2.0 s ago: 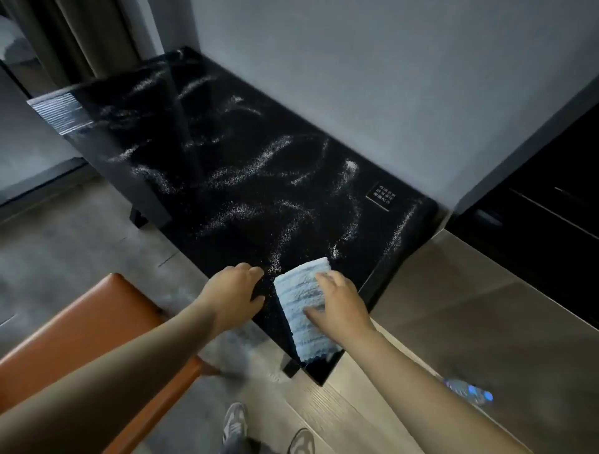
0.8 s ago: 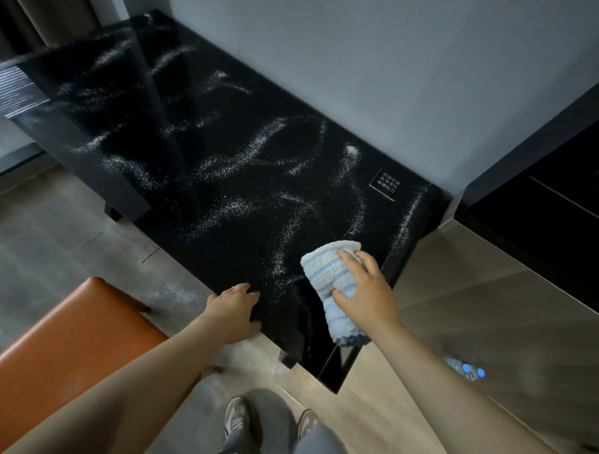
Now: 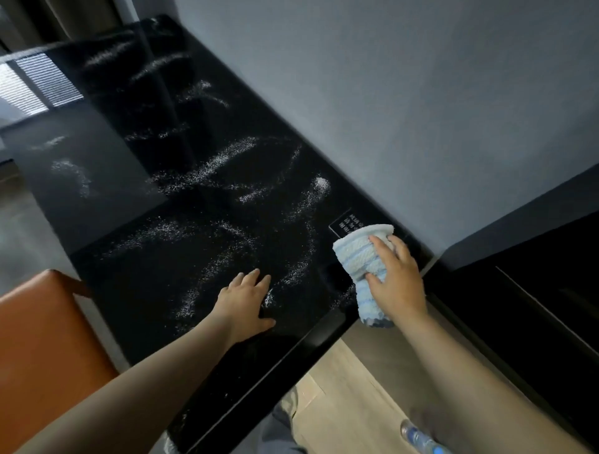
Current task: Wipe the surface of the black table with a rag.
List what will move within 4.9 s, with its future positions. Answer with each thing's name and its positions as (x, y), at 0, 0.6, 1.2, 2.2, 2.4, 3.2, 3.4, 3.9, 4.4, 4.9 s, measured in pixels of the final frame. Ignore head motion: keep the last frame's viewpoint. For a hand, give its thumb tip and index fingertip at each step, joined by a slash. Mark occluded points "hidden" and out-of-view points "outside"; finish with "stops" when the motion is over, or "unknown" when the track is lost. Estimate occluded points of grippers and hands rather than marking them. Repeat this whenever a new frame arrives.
light blue striped rag: (369, 272) (385, 254) (385, 257) (324, 326) (306, 342) (250, 398) (246, 401) (212, 437) outside (214, 433)
left hand: (276, 320)/(269, 269) (289, 332)/(277, 266) (288, 331)/(277, 265) (235, 361)/(222, 294) (208, 380)/(196, 310) (172, 401)/(162, 326) (171, 401)/(161, 326) (172, 399)/(161, 324) (136, 399)/(154, 338) (124, 396)/(141, 342)
right hand: (368, 273)/(374, 237) (385, 256)/(392, 225) (378, 257)/(393, 234) (315, 324)/(328, 293) (298, 341)/(311, 308) (238, 397)/(254, 356) (235, 402)/(250, 359) (203, 440)/(218, 394) outside/(161, 448) (217, 426)/(236, 382)

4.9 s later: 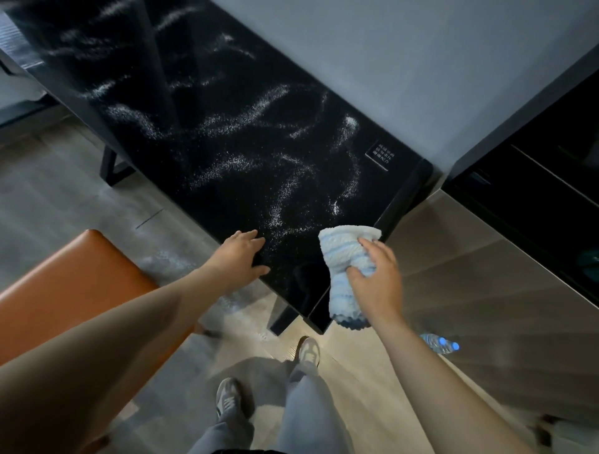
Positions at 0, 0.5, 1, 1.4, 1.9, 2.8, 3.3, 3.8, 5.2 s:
light blue striped rag: (349, 273) (396, 187) (411, 152) (402, 153) (394, 163) (362, 197) (339, 226) (315, 255) (369, 177)
left hand: (271, 265)/(265, 232) (315, 217)/(300, 188) (337, 213)/(315, 171) (334, 219)/(314, 172) (334, 220)/(314, 172) (304, 234)/(277, 189) (274, 262)/(244, 210) (257, 264)/(244, 214) (288, 211)/(269, 182)
right hand: (352, 267)/(358, 238) (396, 178)/(405, 160) (411, 147)/(416, 130) (400, 149)/(402, 133) (380, 158)/(385, 148) (349, 194)/(348, 179) (324, 224)/(323, 207) (299, 256)/(298, 235) (369, 169)/(372, 151)

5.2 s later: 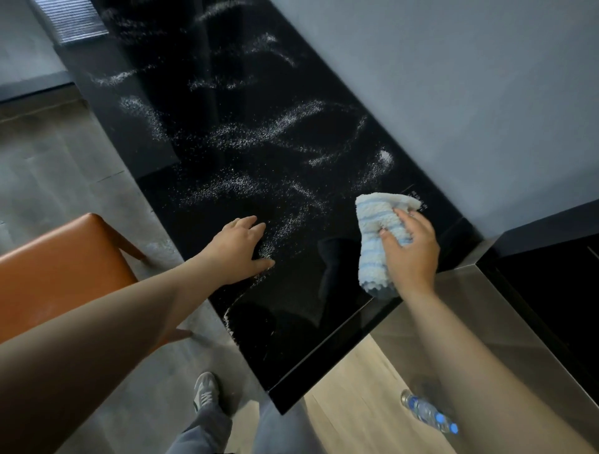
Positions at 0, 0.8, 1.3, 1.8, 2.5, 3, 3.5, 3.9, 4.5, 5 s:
light blue striped rag: (383, 242) (419, 180) (412, 183) (401, 191) (372, 209) (345, 227) (307, 254) (288, 269) (255, 300) (216, 334)
left hand: (275, 262)/(263, 219) (309, 260)/(288, 196) (309, 260)/(288, 196) (308, 259)/(287, 196) (310, 259)/(288, 196) (264, 253)/(249, 212) (231, 268)/(217, 217) (219, 270)/(216, 219) (179, 279)/(180, 237) (139, 323)/(137, 280)
right hand: (384, 232)/(395, 210) (420, 170)/(427, 153) (406, 173)/(418, 156) (390, 183)/(400, 164) (358, 201)/(367, 181) (331, 220)/(339, 197) (288, 249)/(297, 221) (269, 264)/(279, 234) (233, 298)/(244, 264) (201, 330)/(203, 296)

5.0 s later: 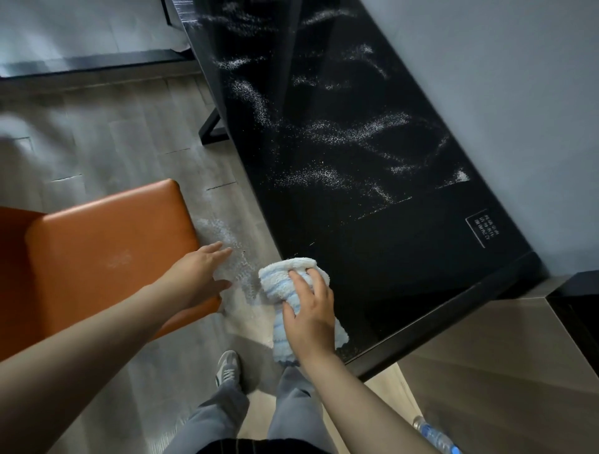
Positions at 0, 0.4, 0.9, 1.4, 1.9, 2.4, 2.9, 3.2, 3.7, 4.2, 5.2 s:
light blue striped rag: (299, 307) (346, 276) (470, 226) (498, 181) (481, 183) (462, 187) (438, 193) (425, 200) (393, 215) (345, 236) (405, 249)
left hand: (234, 282)/(234, 244) (257, 271)/(257, 235) (356, 247)/(342, 200) (389, 223)/(373, 170) (385, 224)/(369, 173) (384, 224)/(369, 174) (386, 221)/(370, 173) (365, 212)/(354, 177) (304, 222)/(298, 191) (284, 227)/(291, 197) (301, 235)/(303, 205)
right hand: (286, 300)/(291, 270) (348, 265)/(359, 239) (473, 214)/(488, 195) (501, 176)/(510, 160) (474, 174)/(484, 157) (450, 178)/(458, 161) (425, 186)/(432, 168) (410, 192)/(417, 174) (376, 208)/(383, 188) (328, 231)/(334, 206) (404, 240)/(414, 217)

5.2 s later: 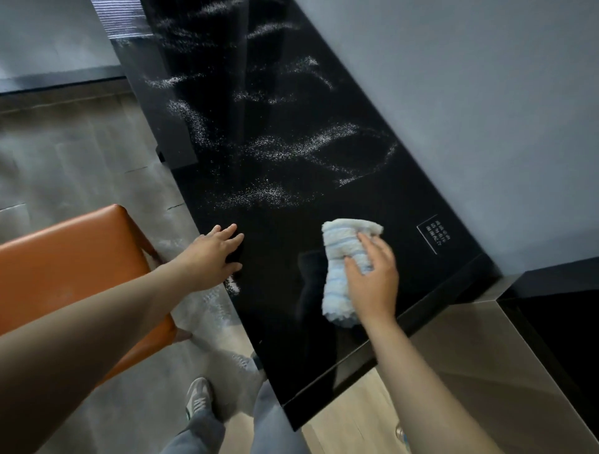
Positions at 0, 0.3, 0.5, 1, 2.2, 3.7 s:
light blue striped rag: (348, 269) (385, 278) (366, 284) (284, 297) (350, 324) (320, 263)
left hand: (241, 262)/(245, 229) (240, 265)/(243, 233) (237, 266)/(242, 236) (198, 272)/(206, 241) (241, 287)/(245, 255) (215, 269)/(215, 243)
right hand: (347, 259)/(356, 235) (384, 268)/(393, 248) (359, 274)/(369, 254) (269, 288)/(277, 259) (361, 303)/(376, 290) (310, 256)/(328, 239)

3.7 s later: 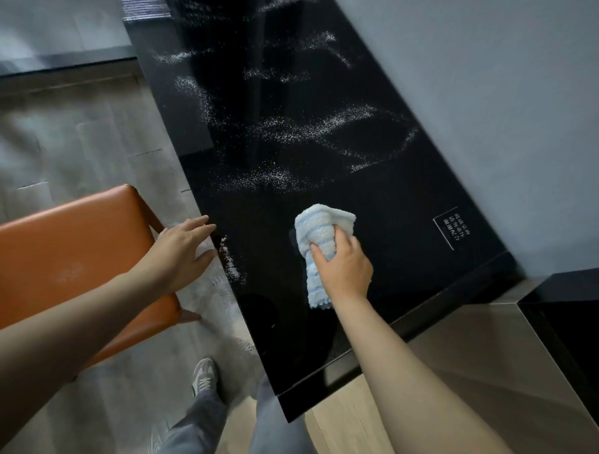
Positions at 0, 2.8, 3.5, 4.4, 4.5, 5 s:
light blue striped rag: (324, 252) (190, 250) (265, 352) (256, 236) (284, 224) (410, 159)
left hand: (212, 252)/(215, 225) (78, 247)/(96, 223) (147, 285)/(172, 257) (129, 205)/(148, 179) (154, 193)/(172, 167) (267, 153)/(272, 136)
right hand: (313, 244)/(334, 227) (187, 243)/(214, 233) (264, 339)/(296, 341) (258, 225)/(286, 216) (288, 213)/(313, 203) (410, 152)/(429, 144)

